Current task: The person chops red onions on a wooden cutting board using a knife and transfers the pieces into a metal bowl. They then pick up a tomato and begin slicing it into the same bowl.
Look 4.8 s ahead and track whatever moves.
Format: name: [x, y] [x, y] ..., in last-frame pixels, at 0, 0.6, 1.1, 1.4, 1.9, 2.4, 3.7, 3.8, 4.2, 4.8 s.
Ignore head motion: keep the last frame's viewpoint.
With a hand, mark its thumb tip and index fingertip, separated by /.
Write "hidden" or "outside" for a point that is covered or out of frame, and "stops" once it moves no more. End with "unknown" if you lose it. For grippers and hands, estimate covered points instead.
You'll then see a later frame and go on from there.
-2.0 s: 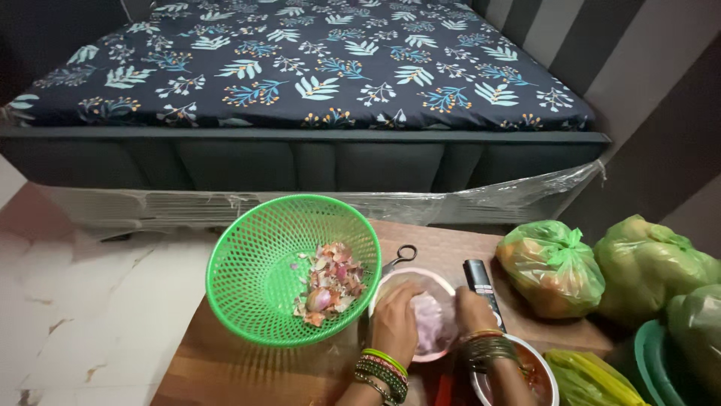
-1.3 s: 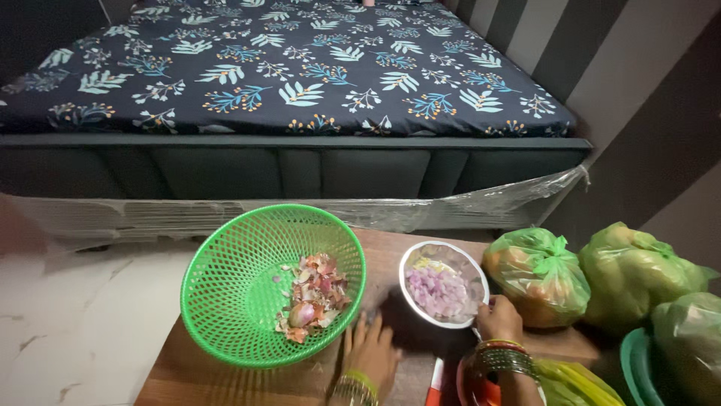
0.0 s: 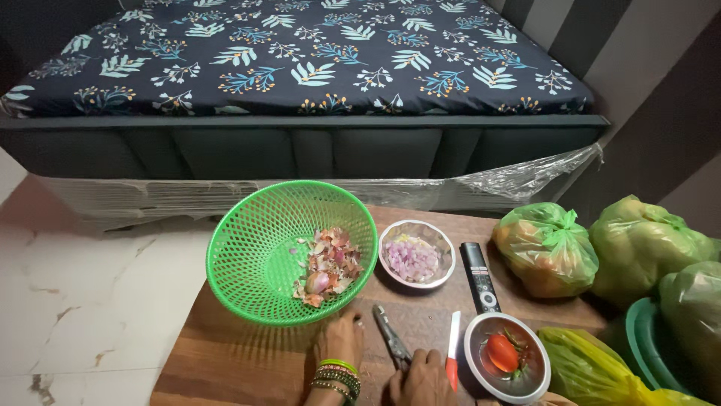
round steel bowl: [507, 358] [507, 358] [507, 358] [509, 357] [475, 339] [343, 390] [456, 328] [458, 323] [367, 387] [352, 383]
black-handled scissors: [395, 344] [407, 351] [419, 358] stops
red-handled knife: [453, 353] [453, 353] [456, 327] [456, 355] outside outside [509, 336] [515, 354] [415, 404] outside
red tomato: [502, 353] [502, 353] [502, 353] [502, 353] [480, 345] [340, 395] [403, 302] [398, 302] [292, 376] [330, 404]
bunch of green and red chillies: [519, 355] [519, 355] [519, 355] [519, 355] [481, 325] [346, 366] hidden hidden [439, 345] [439, 345]
left hand: [361, 328]/[356, 318] [416, 273]/[415, 266] [452, 293]/[448, 287] [490, 344]/[474, 316] [446, 328]/[431, 307] [308, 401]/[298, 392] [387, 291]/[404, 303] [382, 290]/[402, 300] [288, 370]/[290, 362] [311, 389]/[336, 380]
right hand: [401, 374]/[417, 363] [437, 274]/[437, 264] [458, 350]/[457, 333] [452, 393]/[460, 373] outside/[459, 398] outside [496, 331]/[488, 341] [496, 328]/[478, 354] outside/[402, 398] outside

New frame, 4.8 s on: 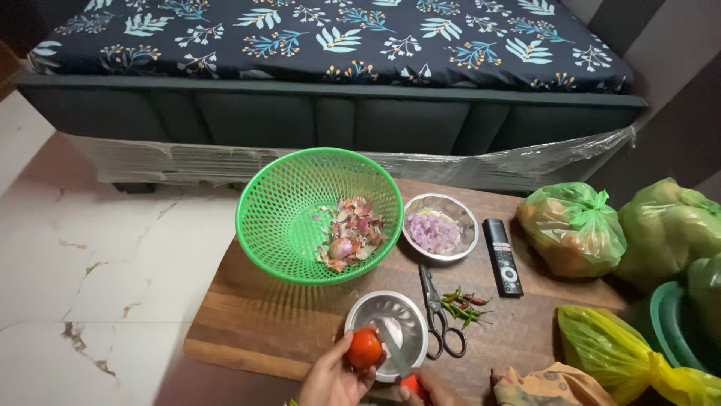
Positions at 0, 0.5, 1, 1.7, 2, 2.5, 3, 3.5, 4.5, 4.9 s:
red-handled knife: [403, 368] [397, 356] [405, 364] [375, 328] [393, 348] [359, 320] [406, 326] [436, 360] [404, 327] [395, 329]
red tomato: [365, 348] [376, 354] [376, 339] [387, 337] [390, 337] [375, 331] [376, 336] [372, 345] [378, 331] [385, 338]
red tomato half: hidden hidden hidden hidden hidden hidden hidden [412, 334] [379, 359] [379, 359]
left hand: [348, 334]/[370, 329] [368, 343]/[383, 335] [366, 322]/[378, 323] [396, 328]/[371, 331] [360, 311]/[390, 328] [344, 306]/[374, 315] [367, 314]/[379, 312] [365, 323]/[386, 312] [365, 309]/[383, 317] [374, 322]/[385, 331]
right hand: [406, 385]/[405, 369] [398, 375]/[406, 366] [405, 377]/[415, 356] [391, 371]/[398, 346] [379, 367]/[384, 360] [371, 350]/[381, 354] [382, 339]/[390, 349] [427, 337]/[423, 340] [398, 350]/[408, 342] [397, 351]/[411, 343]

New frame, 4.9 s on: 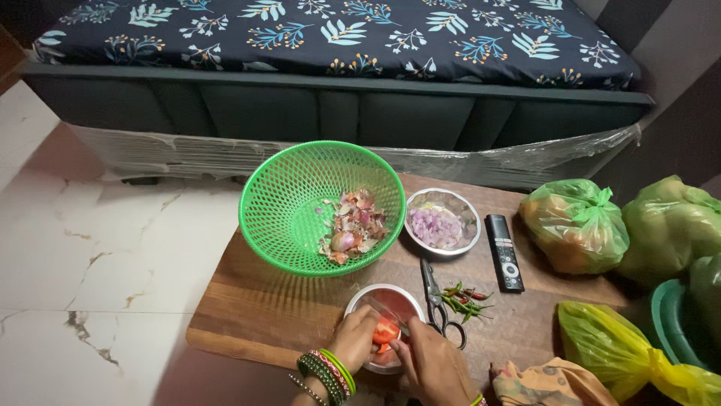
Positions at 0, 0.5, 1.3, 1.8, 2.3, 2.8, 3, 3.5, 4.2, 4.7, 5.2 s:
red-handled knife: [395, 320] [386, 318] [348, 203] [374, 281] [390, 319] [386, 315] [388, 319] [388, 320] [389, 322] [390, 318] [386, 314]
red tomato: [384, 330] [378, 334] [320, 226] [358, 297] [387, 342] [385, 326] [385, 326] [388, 323] [379, 329] [384, 325] [388, 324]
left hand: [374, 314]/[385, 323] [368, 310]/[382, 316] [311, 228]/[314, 215] [338, 292]/[361, 286] [362, 335]/[381, 333] [359, 326]/[376, 321] [366, 322]/[382, 322] [381, 327]/[382, 315] [373, 320]/[376, 316] [376, 323]/[375, 317] [378, 326]/[379, 322]
right hand: [397, 341]/[411, 334] [391, 335]/[386, 348] [343, 214]/[362, 210] [379, 304]/[392, 294] [400, 351]/[403, 330] [395, 335]/[389, 339] [388, 342]/[386, 347] [396, 329]/[388, 362] [381, 338]/[393, 341] [395, 331]/[384, 355] [388, 333]/[385, 336]

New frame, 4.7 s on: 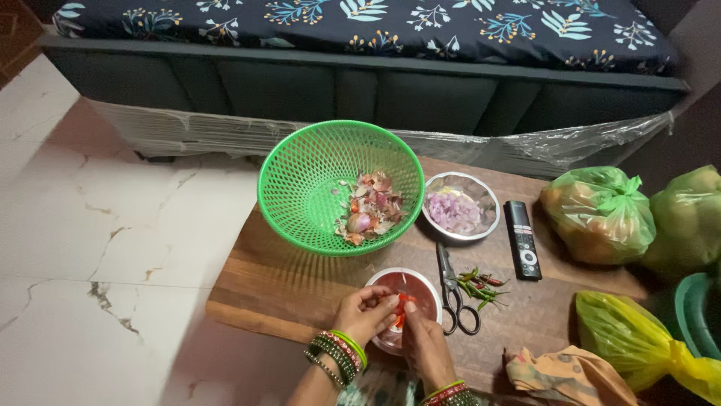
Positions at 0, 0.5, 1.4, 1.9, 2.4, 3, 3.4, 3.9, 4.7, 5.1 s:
red-handled knife: [406, 295] [403, 291] [402, 295] [406, 298] [398, 298] [401, 301] [397, 308] [394, 297] [392, 298] [396, 310]
left hand: [392, 300]/[391, 294] [394, 303]/[395, 299] [392, 306]/[397, 305] [387, 303]/[392, 302] [394, 304]/[395, 301] [390, 308]/[393, 304] [393, 308]/[392, 302] [389, 308]/[395, 309] [386, 309]/[390, 303] [381, 305]/[389, 301]
right hand: [410, 308]/[399, 331] [405, 308]/[401, 312] [410, 315]/[397, 325] [400, 315]/[393, 320] [400, 311]/[395, 338] [399, 320]/[404, 323] [401, 316]/[391, 329] [399, 317]/[397, 316] [393, 320]/[399, 324] [401, 322]/[388, 336]

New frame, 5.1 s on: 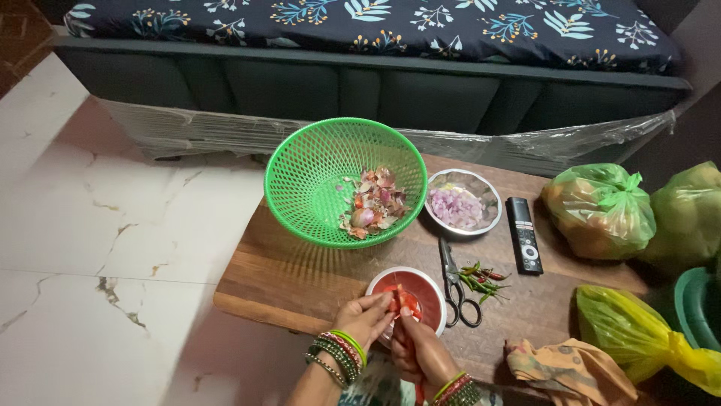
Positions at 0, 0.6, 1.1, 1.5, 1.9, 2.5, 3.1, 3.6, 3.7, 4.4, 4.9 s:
red-handled knife: [400, 304] [389, 291] [396, 291] [395, 293] [396, 290] [409, 319] [436, 309] [442, 307] [438, 306] [421, 300] [415, 302]
red tomato half: hidden hidden hidden hidden hidden hidden hidden [413, 306] [411, 306] [394, 306] [401, 305]
left hand: [385, 300]/[392, 296] [388, 302]/[390, 297] [390, 306]/[397, 305] [390, 305]/[392, 300] [389, 311]/[396, 310] [394, 315]/[391, 308] [414, 314]/[413, 297] [408, 294]/[409, 289] [404, 299]/[408, 292] [401, 319]/[405, 292] [399, 306]/[405, 297]
right hand: [405, 316]/[392, 331] [398, 309]/[397, 330] [401, 313]/[398, 316] [402, 306]/[393, 332] [400, 319]/[402, 325] [417, 317]/[415, 349] [441, 318]/[438, 342] [441, 326]/[449, 338] [431, 327]/[443, 332] [415, 318]/[423, 309] [409, 315]/[424, 310]

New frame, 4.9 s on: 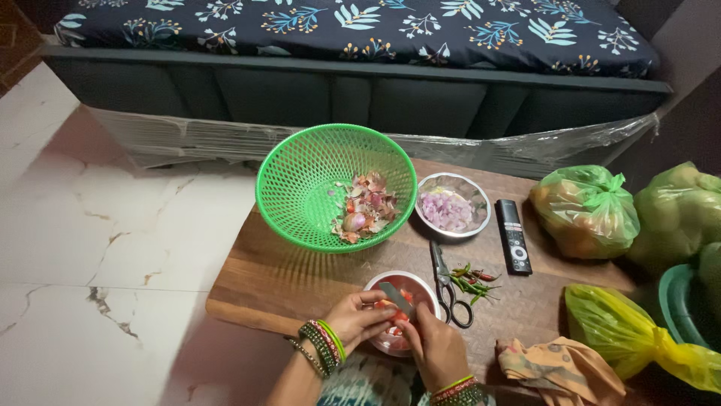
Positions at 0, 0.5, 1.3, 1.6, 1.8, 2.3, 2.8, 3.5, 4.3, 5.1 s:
red-handled knife: [404, 306] [401, 301] [397, 297] [399, 292] [404, 305] [396, 295] stops
right hand: [399, 319]/[413, 314] [410, 311]/[406, 341] [399, 312]/[402, 322] [408, 304]/[405, 331] [409, 306]/[413, 338] [400, 309]/[386, 328] [394, 308]/[400, 317] [393, 311]/[411, 318] [397, 309]/[400, 313] [393, 310]/[397, 315]

